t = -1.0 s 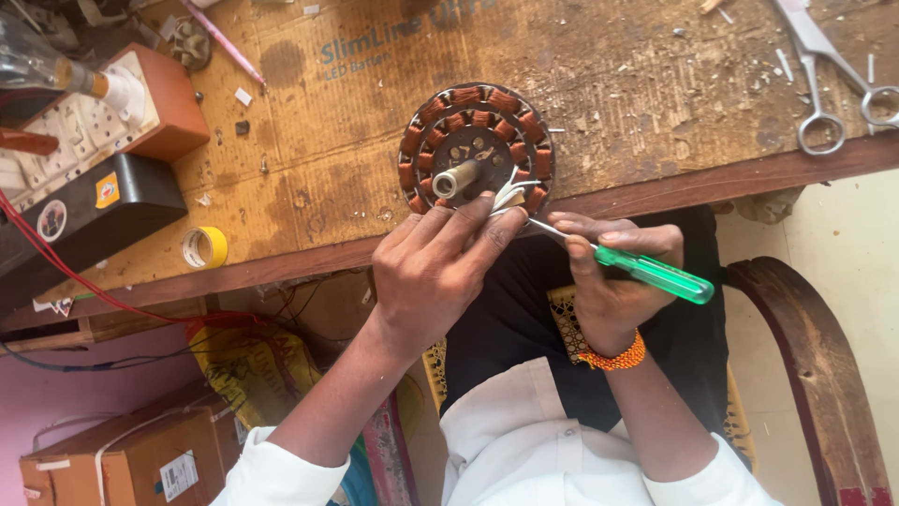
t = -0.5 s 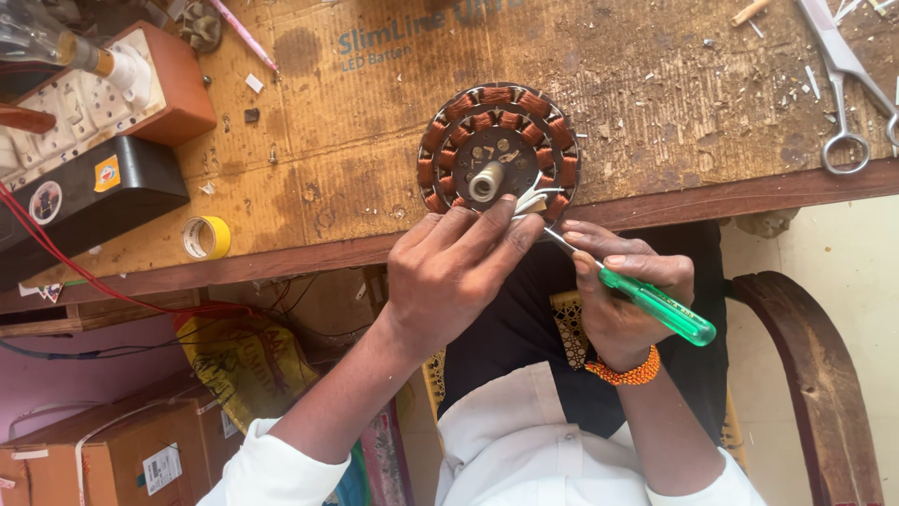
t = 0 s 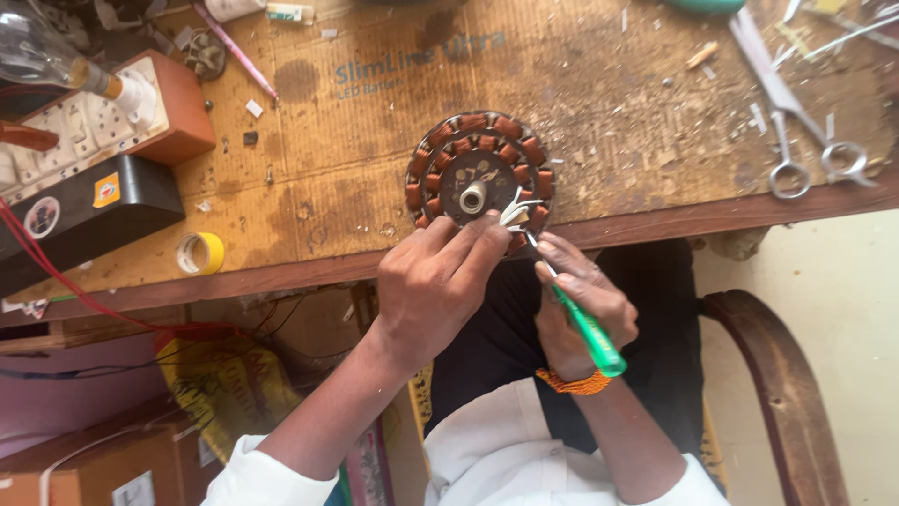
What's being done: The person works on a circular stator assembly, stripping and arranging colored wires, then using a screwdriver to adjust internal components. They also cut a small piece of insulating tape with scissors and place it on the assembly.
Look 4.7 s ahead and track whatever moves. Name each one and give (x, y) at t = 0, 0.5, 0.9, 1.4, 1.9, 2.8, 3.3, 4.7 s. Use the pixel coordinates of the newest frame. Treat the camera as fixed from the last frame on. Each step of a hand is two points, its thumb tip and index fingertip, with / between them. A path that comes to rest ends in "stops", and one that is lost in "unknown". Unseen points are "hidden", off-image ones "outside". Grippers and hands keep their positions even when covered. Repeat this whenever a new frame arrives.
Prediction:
green-handled screwdriver: (573, 309) (589, 281) (627, 105) (576, 63) stops
circular stator with copper coils: (480, 181) (464, 182) (460, 185) (463, 180) (465, 182) (467, 179) stops
left hand: (499, 243)/(497, 232) (497, 231)/(483, 208) (487, 234)/(486, 220) (492, 235)/(477, 219) (487, 233)/(477, 221) (491, 222)/(471, 218) (496, 235)/(479, 227) (464, 243)/(469, 223)
right hand: (539, 261)/(569, 272) (541, 250)/(566, 251) (621, 139)/(645, 100) (527, 125)/(514, 106) (537, 135)/(522, 119) (541, 146)/(528, 133) (543, 145)/(533, 131) (503, 229)/(490, 200)

